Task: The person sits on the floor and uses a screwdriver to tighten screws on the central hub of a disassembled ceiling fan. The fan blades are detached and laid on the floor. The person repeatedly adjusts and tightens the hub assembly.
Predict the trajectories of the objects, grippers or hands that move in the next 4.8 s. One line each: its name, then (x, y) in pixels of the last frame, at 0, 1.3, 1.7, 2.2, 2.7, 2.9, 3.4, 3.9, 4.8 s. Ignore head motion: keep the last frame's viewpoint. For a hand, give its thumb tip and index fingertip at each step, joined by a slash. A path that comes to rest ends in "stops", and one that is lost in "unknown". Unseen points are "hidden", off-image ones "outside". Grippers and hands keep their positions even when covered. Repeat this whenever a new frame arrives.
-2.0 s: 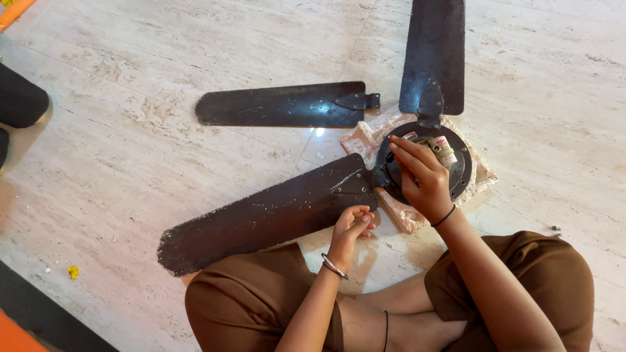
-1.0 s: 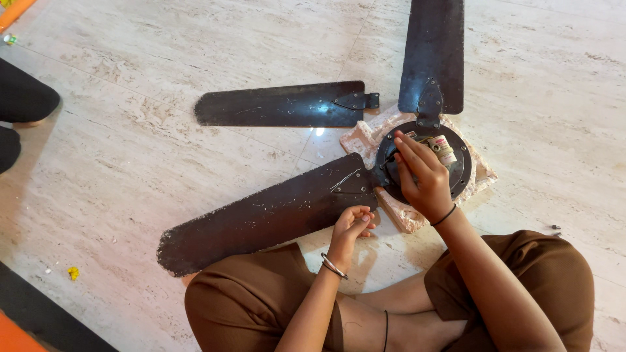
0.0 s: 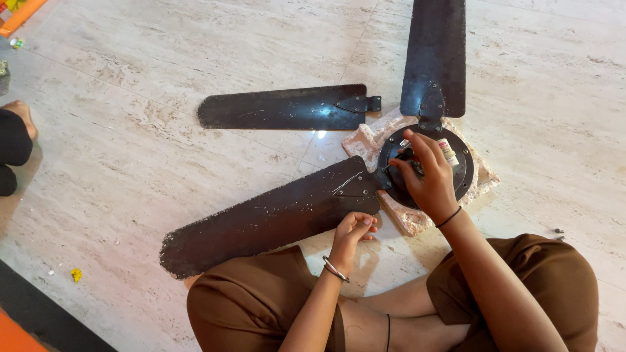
black-handled screwdriver: (403, 156) (400, 168) (382, 196) (380, 186) (383, 184) (385, 182) (397, 171) (398, 169) (403, 163)
right hand: (394, 158)/(406, 135) (414, 157)/(399, 146) (388, 174)/(376, 165) (390, 178)/(386, 148) (391, 178)/(393, 143) (393, 177)/(395, 142) (405, 164)/(412, 144) (406, 162)/(414, 144) (414, 158)/(424, 138)

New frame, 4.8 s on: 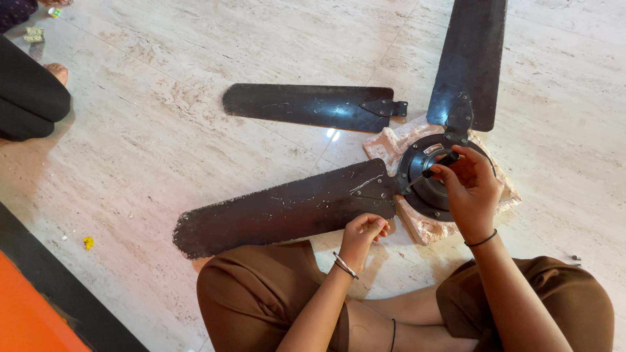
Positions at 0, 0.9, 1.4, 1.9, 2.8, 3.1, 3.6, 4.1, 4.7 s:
right hand: (442, 167)/(455, 148) (449, 162)/(460, 143) (442, 163)/(452, 148) (438, 163)/(452, 155) (434, 163)/(441, 151) (433, 165)/(436, 158) (435, 163)/(438, 155) (431, 164)/(439, 159) (444, 160)/(448, 154)

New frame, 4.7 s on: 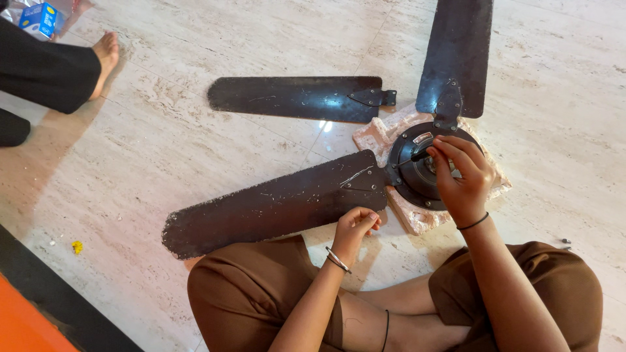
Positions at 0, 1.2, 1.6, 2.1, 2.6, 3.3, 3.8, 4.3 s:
black-handled screwdriver: (419, 155) (406, 156) (408, 157) (406, 159) (401, 160) (424, 156) (429, 153) (418, 157)
right hand: (432, 147)/(436, 141) (423, 157)/(412, 146) (428, 156)/(413, 145) (419, 161)/(405, 148) (401, 166)/(405, 154) (440, 148)/(443, 139) (449, 147)/(446, 137) (437, 153)/(430, 143)

